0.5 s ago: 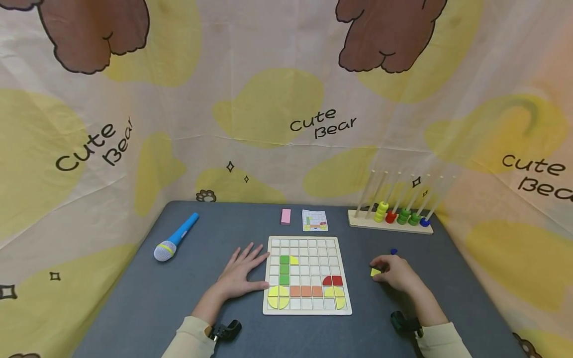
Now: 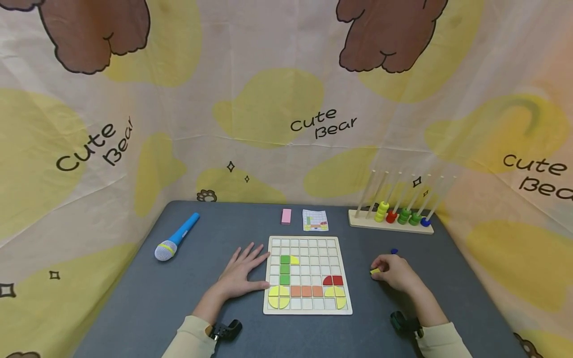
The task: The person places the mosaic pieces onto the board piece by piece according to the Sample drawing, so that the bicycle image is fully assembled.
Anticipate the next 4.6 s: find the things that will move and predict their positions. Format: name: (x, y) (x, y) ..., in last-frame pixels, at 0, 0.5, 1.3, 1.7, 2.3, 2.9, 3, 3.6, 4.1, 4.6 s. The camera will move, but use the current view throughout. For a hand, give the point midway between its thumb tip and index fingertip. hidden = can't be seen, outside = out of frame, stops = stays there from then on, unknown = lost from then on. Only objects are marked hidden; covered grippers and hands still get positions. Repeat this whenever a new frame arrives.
yellow quarter-circle mosaic piece: (375, 271) (363, 271) (332, 294) (330, 301) stops
right hand: (370, 275) (358, 275) (329, 293) (326, 302) (331, 300) (354, 272) (359, 267) (383, 249) (392, 253) (392, 255)

